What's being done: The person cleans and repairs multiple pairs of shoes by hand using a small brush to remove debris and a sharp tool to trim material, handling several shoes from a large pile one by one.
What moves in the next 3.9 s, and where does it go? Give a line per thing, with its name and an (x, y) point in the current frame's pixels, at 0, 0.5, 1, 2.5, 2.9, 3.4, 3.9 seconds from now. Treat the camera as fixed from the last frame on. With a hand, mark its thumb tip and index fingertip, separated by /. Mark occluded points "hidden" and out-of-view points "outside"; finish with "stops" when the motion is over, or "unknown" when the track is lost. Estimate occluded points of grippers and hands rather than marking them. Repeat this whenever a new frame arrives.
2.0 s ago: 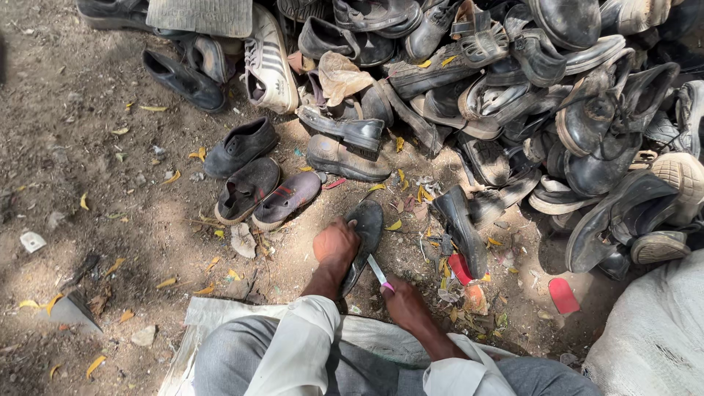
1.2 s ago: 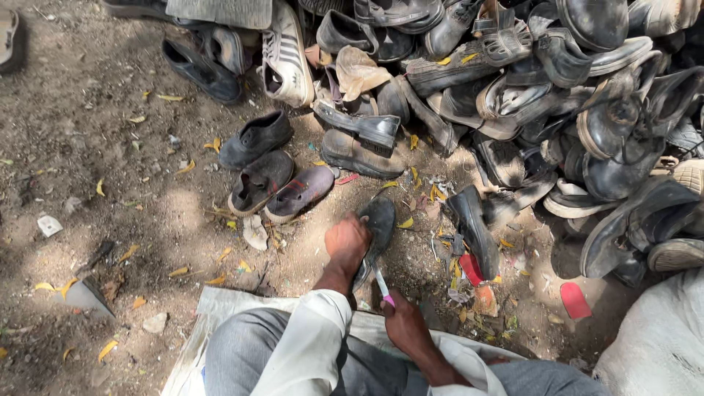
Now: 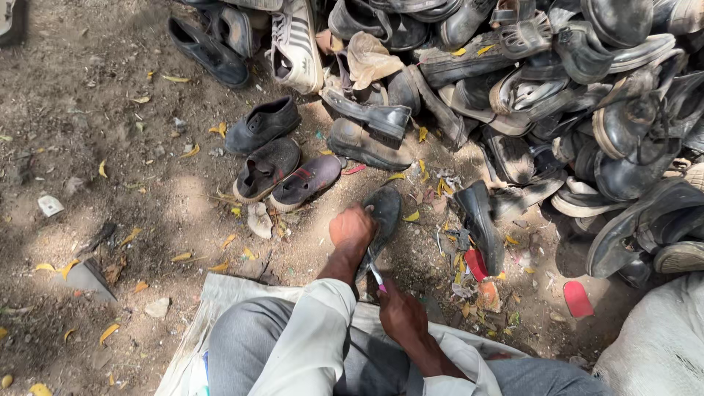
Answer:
knife with pink handle: (378, 282) (380, 296) (395, 258) (379, 271) (372, 273) (367, 268) (370, 277)
dark worn shoe with stitched sole: (376, 229) (376, 224) (361, 217) (363, 202) stops
left hand: (369, 208)/(359, 213) (372, 209)/(360, 211) (356, 193)/(338, 170) (383, 210)/(373, 181) (385, 212)/(373, 180) (384, 210)/(373, 178) (386, 231)/(377, 197)
right hand: (382, 295)/(383, 278) (380, 307)/(382, 300) (405, 268)/(406, 266) (381, 284)/(381, 282) (371, 284)/(372, 285) (364, 272)/(367, 278) (367, 289)/(370, 290)

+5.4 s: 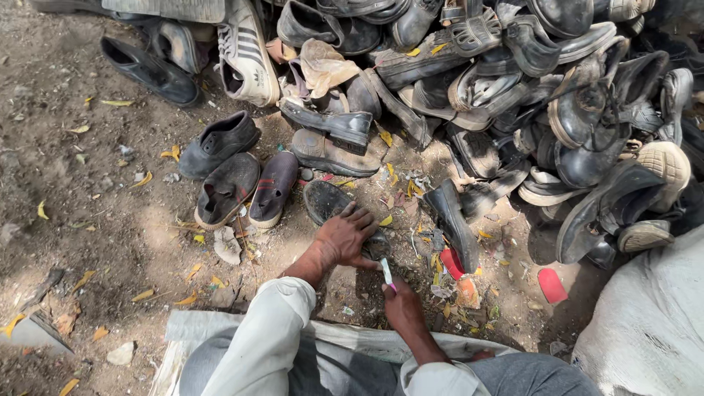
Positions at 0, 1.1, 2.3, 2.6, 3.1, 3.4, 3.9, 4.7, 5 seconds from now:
knife with pink handle: (388, 276) (391, 274) (391, 254) (386, 268) (392, 263) (395, 237) (393, 254) (399, 246) (396, 260)
dark worn shoe with stitched sole: (345, 220) (348, 224) (347, 250) stops
left hand: (377, 271)/(375, 220) (405, 248)/(376, 218) (390, 231)/(371, 227) (388, 228)/(371, 223) (380, 224)/(368, 217) (378, 225)/(367, 222) (371, 225)/(365, 221) (377, 223)/(368, 221) (378, 225)/(369, 221)
right hand: (383, 284)/(388, 284) (385, 274)/(382, 274) (388, 262)/(386, 262) (379, 273)/(382, 277) (388, 275)/(387, 275) (395, 247)/(398, 230) (393, 258)/(394, 240) (402, 248)/(392, 235) (403, 262)/(399, 249)

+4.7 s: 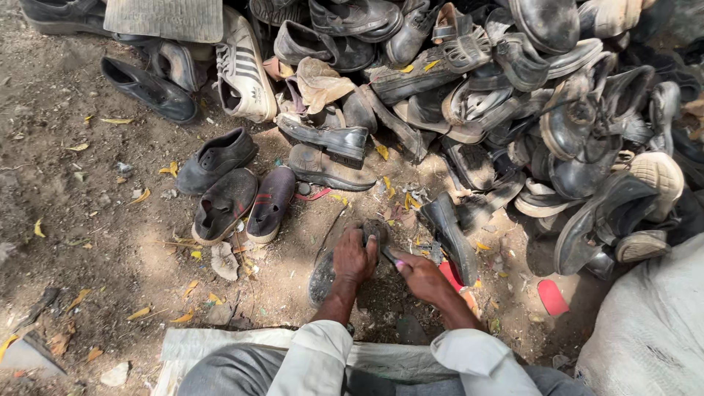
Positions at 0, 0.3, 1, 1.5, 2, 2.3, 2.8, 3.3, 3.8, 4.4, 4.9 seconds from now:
knife with pink handle: (394, 261) (391, 275) (378, 228) (373, 233) (412, 260) (404, 253) (367, 246) (360, 243) (364, 252) (363, 276) (384, 238)
dark worn shoe with stitched sole: (345, 261) (345, 266) (342, 260) (341, 260) (341, 263) (344, 261) (345, 246) (346, 251) stops
left hand: (371, 238)/(362, 236) (372, 240)/(363, 236) (372, 240)/(362, 231) (373, 241)/(364, 232) (381, 252)/(363, 236) (381, 231)/(358, 218) (351, 206)/(335, 203) (354, 214)/(341, 223) (356, 217)/(346, 217) (342, 215)/(335, 231) (338, 209)/(333, 234)
right hand: (397, 264)/(387, 250) (398, 277)/(394, 264) (385, 244)/(384, 227) (384, 255)/(383, 238) (416, 275)/(417, 254) (404, 268)/(407, 247) (369, 265)/(369, 259) (361, 254)/(362, 248) (366, 267)/(368, 260) (367, 287)/(366, 281) (393, 253)/(392, 255)

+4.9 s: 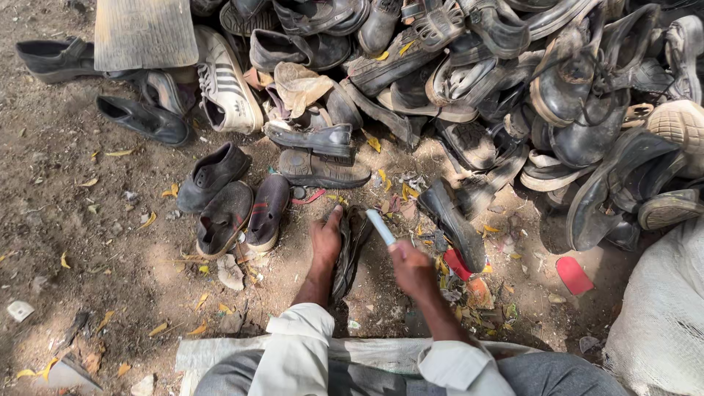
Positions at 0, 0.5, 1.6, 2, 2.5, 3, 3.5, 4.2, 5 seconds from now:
knife with pink handle: (385, 233) (358, 242) (363, 276) (367, 299) (360, 281) (362, 301) (358, 304) (337, 314) (405, 245)
dark worn shoe with stitched sole: (348, 253) (349, 251) (348, 253) (347, 257) (336, 250) stops
dark brown leather shoe upper: hidden hidden hidden hidden hidden hidden hidden (300, 239) (263, 258)
left hand: (338, 208)/(336, 234) (335, 208)/(338, 229) (338, 210)/(341, 221) (345, 212)/(343, 221) (353, 253)/(324, 218) (355, 253)/(329, 219) (353, 246)/(323, 215) (304, 226)/(311, 227) (285, 247)/(262, 231)
right hand: (396, 248)/(396, 250) (361, 257)/(364, 262) (361, 280)/(366, 278) (366, 312)/(373, 318) (364, 289)/(365, 293) (365, 310)/(369, 317) (360, 312)/(369, 320) (341, 329)/(343, 337) (408, 268)/(413, 247)

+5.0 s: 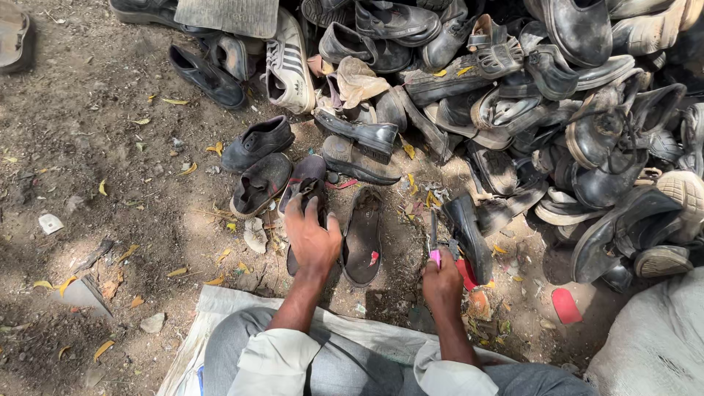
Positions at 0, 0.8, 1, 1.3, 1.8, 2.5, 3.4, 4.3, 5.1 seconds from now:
knife with pink handle: (433, 243) (464, 267) (428, 263) (403, 250) (395, 257) (393, 250) (383, 248) (390, 238) (398, 239)
dark worn shoe with stitched sole: (362, 236) (365, 230) (362, 230) (363, 232) (365, 232) (365, 234) (360, 232) (360, 232) (327, 227)
dark insole: hidden hidden hidden hidden hidden (362, 246) (216, 164) hidden hidden
left hand: (332, 217)/(314, 199) (398, 268)/(395, 251) (375, 252)/(353, 232) (373, 246)/(347, 219) (373, 249)/(349, 220) (378, 227)/(353, 222) (201, 165)/(212, 162) (57, 313)/(24, 308) (323, 233)/(319, 233)
right hand: (432, 264)/(439, 247) (475, 285)/(469, 269) (438, 277)/(434, 262) (412, 267)/(411, 250) (407, 263)/(404, 250) (398, 265)/(398, 246) (398, 268)/(394, 250) (395, 254)/(398, 246) (402, 249)/(402, 239)

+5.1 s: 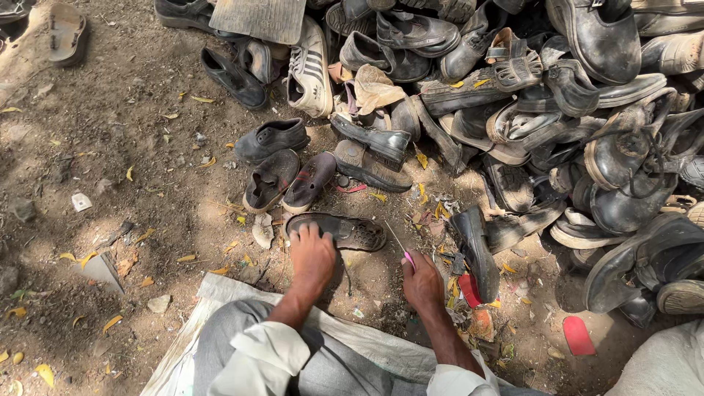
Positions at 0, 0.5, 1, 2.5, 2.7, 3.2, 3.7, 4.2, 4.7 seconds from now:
knife with pink handle: (403, 250) (405, 248) (403, 248) (406, 275) (397, 269) (400, 278) (398, 278) (394, 277) (385, 270)
left hand: (329, 238)/(326, 237) (390, 237)/(372, 240) (383, 247)/(361, 249) (367, 243)/(365, 256) (368, 246)/(367, 254) (367, 243)/(367, 252) (358, 237)/(360, 240) (369, 263)/(367, 272) (373, 262)/(373, 263)
right hand: (406, 260)/(408, 250) (407, 260)/(410, 249) (404, 256)/(407, 247) (422, 285)/(418, 277) (406, 277)/(405, 270) (408, 289)/(408, 284) (404, 288)/(406, 286) (401, 291)/(402, 289) (389, 283)/(389, 284)

